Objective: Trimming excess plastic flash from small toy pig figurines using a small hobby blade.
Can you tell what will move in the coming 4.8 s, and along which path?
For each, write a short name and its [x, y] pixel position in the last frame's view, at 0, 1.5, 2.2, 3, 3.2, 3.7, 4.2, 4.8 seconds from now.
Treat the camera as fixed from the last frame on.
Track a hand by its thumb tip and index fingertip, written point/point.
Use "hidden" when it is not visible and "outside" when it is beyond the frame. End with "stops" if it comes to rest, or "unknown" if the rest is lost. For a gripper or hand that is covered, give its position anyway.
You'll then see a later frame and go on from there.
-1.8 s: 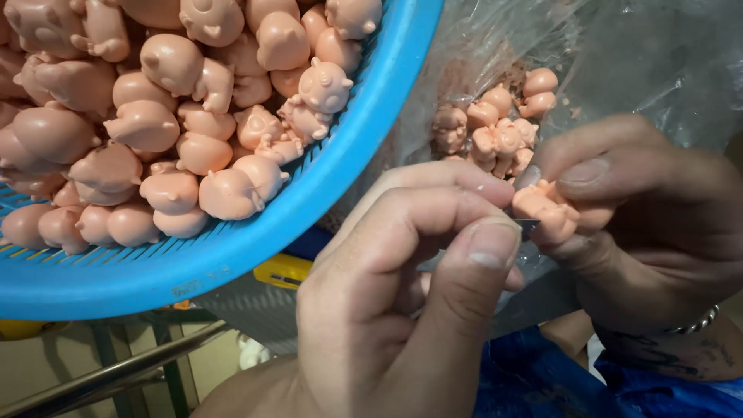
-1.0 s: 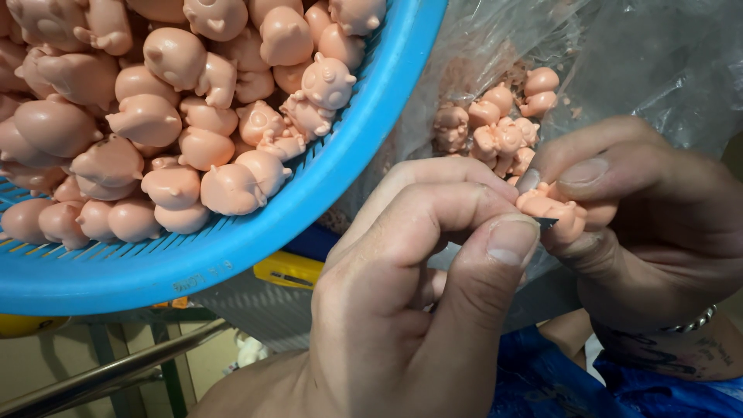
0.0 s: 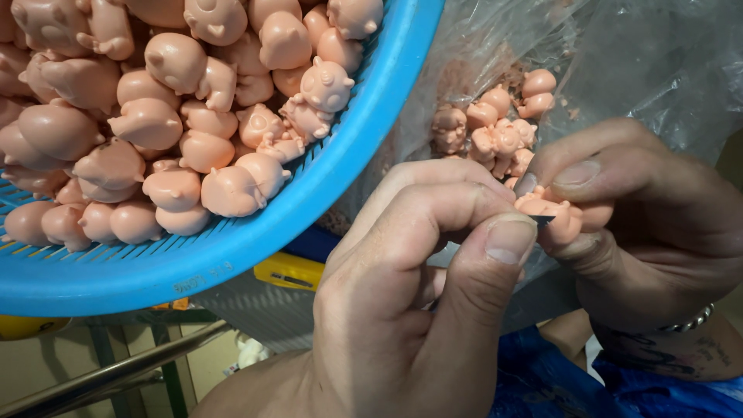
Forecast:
pink toy pig figurine: [561, 215] [560, 210] [558, 211] [554, 209] [547, 205] [573, 209] [579, 202] [564, 185]
small hobby blade: [540, 221] [539, 222] [538, 217] [555, 249] [525, 251] [535, 246] [540, 226] [527, 225]
left hand: [520, 238]/[517, 222] [516, 241]/[516, 226] [518, 238]/[515, 216] [536, 269]/[543, 239] [499, 271]/[502, 250] [504, 262]/[513, 238] [509, 236]/[514, 219] [499, 230]/[504, 213]
right hand: [551, 230]/[574, 190] [550, 229]/[563, 186] [549, 229]/[559, 185] [547, 228]/[559, 178] [554, 249]/[582, 203] [589, 252]/[616, 158] [600, 242]/[627, 142] [607, 195]/[584, 133]

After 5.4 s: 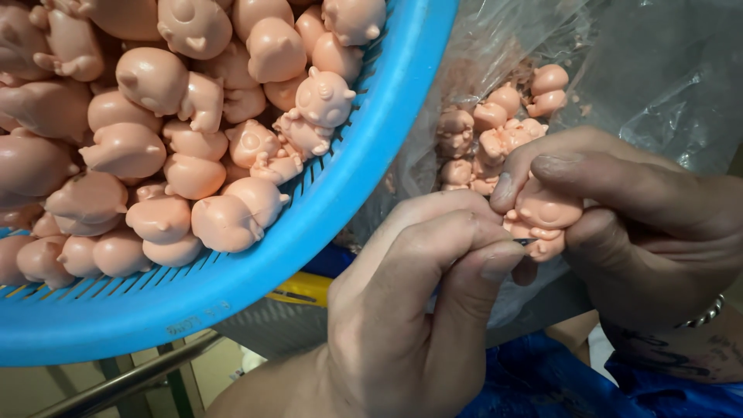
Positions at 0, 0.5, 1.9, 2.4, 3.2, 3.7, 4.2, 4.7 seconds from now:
pink toy pig figurine: [541, 218] [546, 221] [554, 229] [557, 235] [555, 239] [562, 213] [562, 201] [570, 212]
small hobby blade: [522, 242] [527, 239] [537, 247] hidden hidden hidden hidden hidden
left hand: [513, 254]/[504, 233] [519, 257]/[511, 228] [530, 266]/[550, 255] [524, 264]/[542, 250] [519, 282]/[549, 274] [557, 324]/[542, 308] [547, 337]/[536, 327] [561, 347]/[548, 349]
right hand: [582, 232]/[551, 175] [587, 232]/[547, 178] [586, 237]/[539, 189] [592, 233]/[539, 195] [593, 240]/[539, 205] [588, 244]/[583, 188] [604, 226]/[601, 162] [615, 223]/[618, 163]

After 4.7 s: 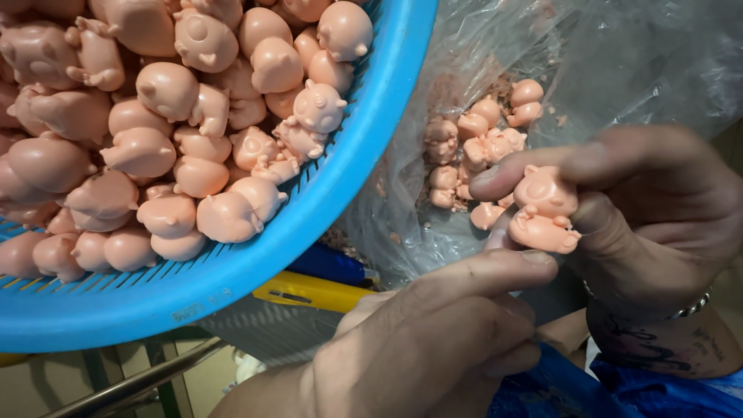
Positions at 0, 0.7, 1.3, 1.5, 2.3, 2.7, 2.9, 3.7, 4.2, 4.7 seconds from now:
pink toy pig figurine: [543, 210] [569, 183] [570, 183] [556, 193] [540, 208] [528, 222] [528, 221] [543, 216] [567, 223] [574, 221]
small hobby blade: hidden hidden hidden hidden hidden [501, 245] [499, 245] [495, 235] [503, 241] [525, 261]
left hand: [533, 333]/[519, 333] [538, 321]/[537, 314] [528, 312]/[517, 300] [523, 300]/[511, 291] [509, 294]/[494, 280] [486, 263]/[483, 237] [486, 263]/[480, 232] [471, 252]/[478, 236] [484, 253]/[481, 236] [564, 263]/[562, 247]
right hand: [583, 219]/[584, 165] [629, 175]/[586, 145] [595, 169]/[539, 162] [580, 200]/[542, 159] [540, 253]/[536, 175] [531, 249]/[521, 186] [516, 237]/[522, 195] [609, 197]/[537, 167] [608, 231]/[515, 201] [648, 181]/[536, 177]

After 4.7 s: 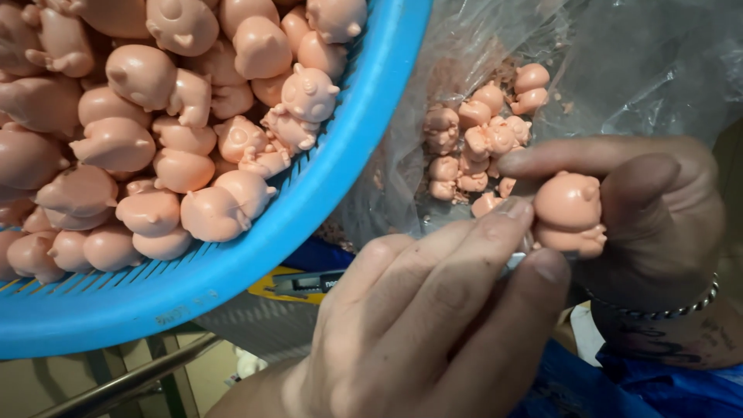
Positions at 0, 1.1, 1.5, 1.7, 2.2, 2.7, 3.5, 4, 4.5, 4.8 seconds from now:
pink toy pig figurine: [569, 215] [556, 213] [555, 215] [555, 215] [553, 216] [550, 215] stops
small hobby blade: [515, 260] [554, 243] [554, 246] [555, 246] [553, 239] [551, 238] [548, 227] [540, 214] [538, 237] [549, 232]
left hand: [557, 262]/[555, 245] [551, 265]/[554, 243] [548, 262]/[555, 240] [549, 265]/[556, 244] [547, 256]/[554, 237] [547, 254]/[549, 235] [547, 240]/[546, 226] [534, 233]/[540, 212] [552, 267]/[553, 238] [545, 261]/[554, 234]
right hand: [648, 171]/[530, 168] [631, 181]/[520, 189] [630, 183]/[516, 190] [633, 181]/[515, 189] [623, 186]/[515, 190] [612, 182]/[512, 191] [610, 156]/[501, 198] [600, 164]/[508, 200] [611, 154]/[509, 194] [599, 167]/[503, 199]

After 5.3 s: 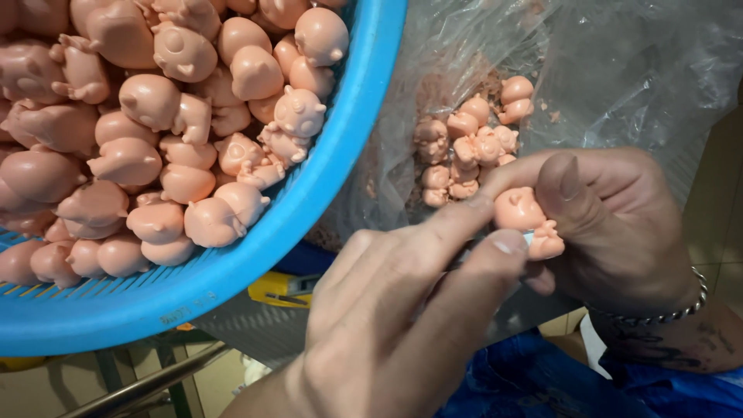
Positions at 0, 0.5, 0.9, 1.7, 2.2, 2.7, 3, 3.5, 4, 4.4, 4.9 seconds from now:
pink toy pig figurine: [527, 222] [517, 219] [518, 219] [517, 214] [513, 214] [506, 208] [506, 213] [505, 213] [503, 214] [503, 230] [511, 163]
small hobby blade: [526, 238] [503, 227] [506, 224] [502, 222] [507, 230] [501, 221] [500, 224] [499, 226] [496, 226] [483, 223] hidden
left hand: [515, 274]/[518, 237] [487, 244]/[489, 222] [487, 244]/[487, 221] [480, 246]/[483, 213] [494, 227]/[494, 213] [478, 233]/[485, 217] [487, 241]/[481, 212] [487, 243]/[483, 215] [485, 244]/[479, 217] [467, 235]/[467, 215] [446, 303]/[442, 294]
right hand: [558, 173]/[491, 205] [556, 171]/[486, 202] [557, 171]/[485, 199] [553, 164]/[485, 193] [553, 175]/[481, 198] [550, 165]/[475, 191] [546, 178]/[480, 196] [550, 174]/[475, 195] [541, 182]/[471, 194] [534, 206]/[473, 194] [529, 164]/[475, 133]

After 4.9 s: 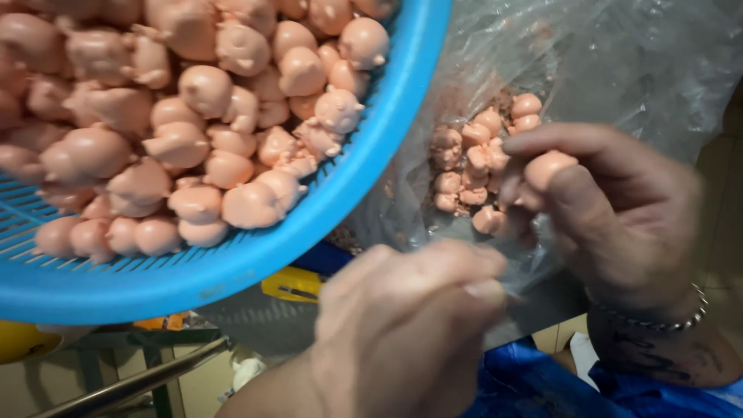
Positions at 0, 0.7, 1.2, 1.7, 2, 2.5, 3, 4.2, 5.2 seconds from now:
small hobby blade: hidden hidden hidden [442, 253] [439, 239] [467, 251] [471, 221] [470, 209] [467, 205]
pink toy pig figurine: hidden hidden [510, 181] [493, 188] [494, 191] [511, 216] [506, 213] [498, 206] [500, 202]
left hand: [496, 299]/[492, 291] [502, 331]/[511, 323] [429, 308]/[419, 299] [426, 267]/[417, 244] [426, 262]/[419, 244] [464, 261]/[461, 249] [465, 257]/[487, 248] [476, 258]/[491, 248] [475, 251]/[481, 244]
right hand: [567, 179]/[510, 147] [299, 91]/[268, 31] [563, 213]/[525, 140] [546, 182]/[484, 134] [521, 220]/[470, 159] [538, 198]/[485, 178] [542, 194]/[482, 170] [530, 182]/[464, 169] [525, 169]/[461, 167]

